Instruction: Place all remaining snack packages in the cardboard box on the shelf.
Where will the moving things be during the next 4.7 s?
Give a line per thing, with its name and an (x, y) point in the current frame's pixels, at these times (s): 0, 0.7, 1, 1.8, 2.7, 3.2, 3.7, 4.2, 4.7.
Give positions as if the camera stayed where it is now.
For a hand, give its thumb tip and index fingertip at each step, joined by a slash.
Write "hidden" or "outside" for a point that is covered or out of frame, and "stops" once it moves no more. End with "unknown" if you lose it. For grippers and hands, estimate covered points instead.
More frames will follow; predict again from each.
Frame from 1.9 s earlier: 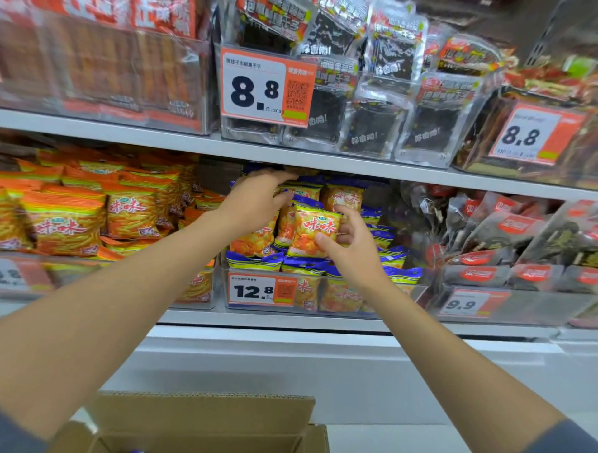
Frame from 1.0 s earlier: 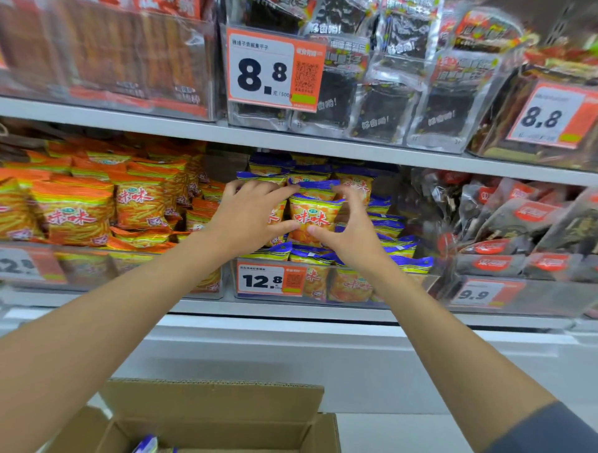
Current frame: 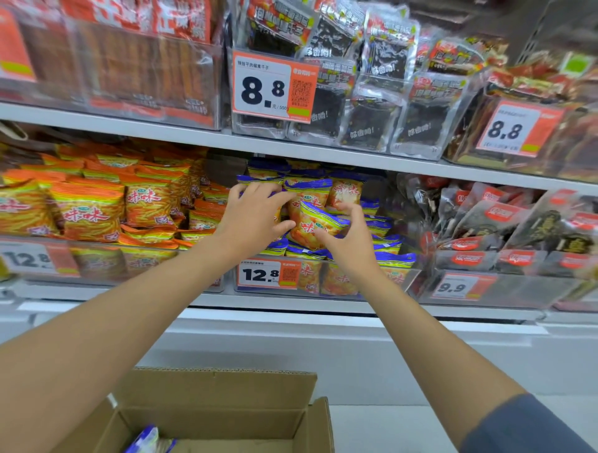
yellow snack packet with blue edges: hidden hidden hidden outside outside outside (225, 443) (341, 297) (360, 210)
yellow snack packet with blue edges: hidden hidden hidden hidden outside outside (192, 451) hidden hidden
left hand: (294, 218)/(294, 188) (288, 229)/(290, 193) (289, 229)/(285, 218) outside outside outside outside/(215, 445) (306, 265)/(314, 278) (317, 231)/(312, 201)
right hand: (315, 227)/(336, 203) (316, 225)/(340, 187) (313, 232)/(319, 203) outside outside outside (223, 446)/(226, 432) (324, 292)/(332, 280) (351, 216)/(351, 210)

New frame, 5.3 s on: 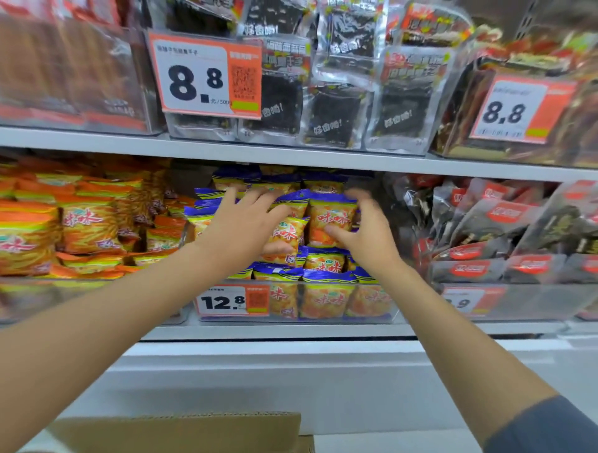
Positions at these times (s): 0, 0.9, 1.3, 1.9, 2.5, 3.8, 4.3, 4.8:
yellow snack packet with blue edges: (286, 238) (286, 238) (277, 230) stops
yellow snack packet with blue edges: (331, 220) (321, 224) (329, 212) (320, 229) hidden (321, 223) stops
left hand: (290, 249)/(279, 214) (271, 241)/(251, 201) (263, 249)/(263, 195) (268, 249)/(259, 204) (271, 248)/(260, 205) (273, 250)/(261, 203) (157, 417)/(150, 398) outside
right hand: (325, 228)/(345, 193) (297, 238)/(314, 191) (270, 248)/(284, 193) (298, 192)/(295, 191) (285, 233)/(291, 209) (315, 236)/(336, 194) (207, 422)/(206, 394) outside

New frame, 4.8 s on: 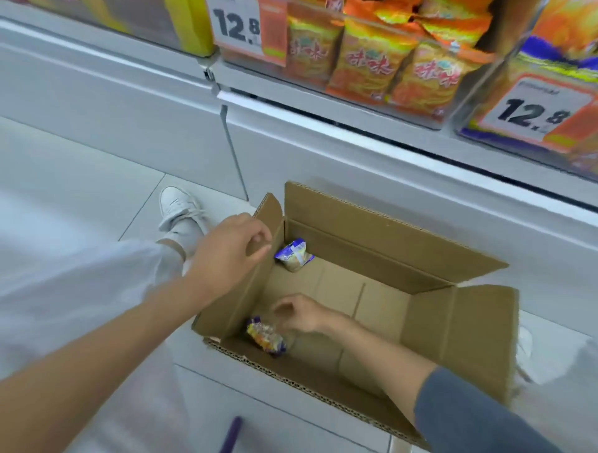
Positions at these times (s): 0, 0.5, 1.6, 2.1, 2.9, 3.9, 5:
yellow snack packet with blue edges: (265, 336) (296, 299) (373, 291) (432, 266) outside outside outside
yellow snack packet with blue edges: (293, 255) (293, 255) (318, 269) (388, 258) (539, 183) hidden hidden
left hand: (266, 248)/(268, 245) (278, 248)/(282, 244) (321, 275)/(312, 268) (380, 261)/(377, 245) outside/(552, 155) outside outside
right hand: (275, 332)/(273, 314) (300, 309)/(300, 295) (371, 298)/(372, 289) (419, 270)/(425, 252) outside outside outside

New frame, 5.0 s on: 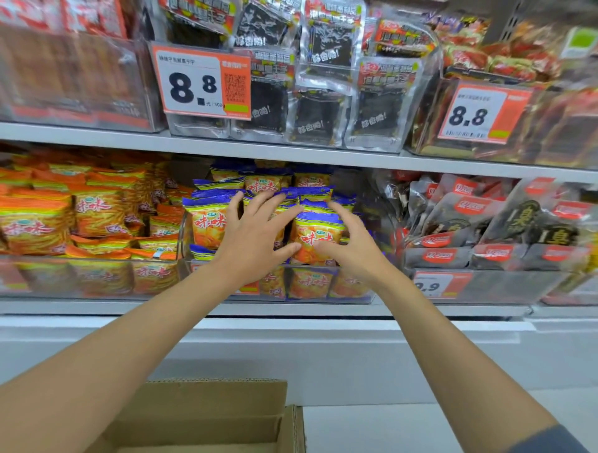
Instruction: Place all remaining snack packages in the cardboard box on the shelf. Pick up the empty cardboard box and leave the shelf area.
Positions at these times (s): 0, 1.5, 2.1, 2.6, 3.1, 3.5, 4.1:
open cardboard box: (196, 425) (196, 425) outside outside outside outside outside
left hand: (300, 242)/(299, 205) (264, 284)/(260, 255) outside outside outside/(189, 451) outside outside
right hand: (312, 245)/(325, 201) (310, 276)/(313, 251) outside outside outside unknown

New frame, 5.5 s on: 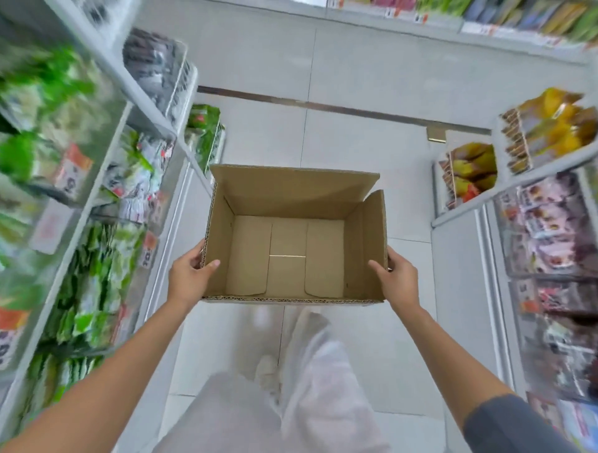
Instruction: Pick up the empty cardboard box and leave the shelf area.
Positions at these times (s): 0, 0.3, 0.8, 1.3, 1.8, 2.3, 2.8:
open cardboard box: (294, 238) (306, 118) outside outside outside outside (132, 44)
left hand: (219, 264)/(203, 241) (247, 140)/(232, 129) (244, 20)/(230, 17) outside outside (111, 19)/(97, 27) (140, 72)/(130, 79)
right hand: (372, 266)/(371, 254) (370, 140)/(370, 132) (339, 3)/(338, 0) outside outside outside (151, 27)/(150, 27)

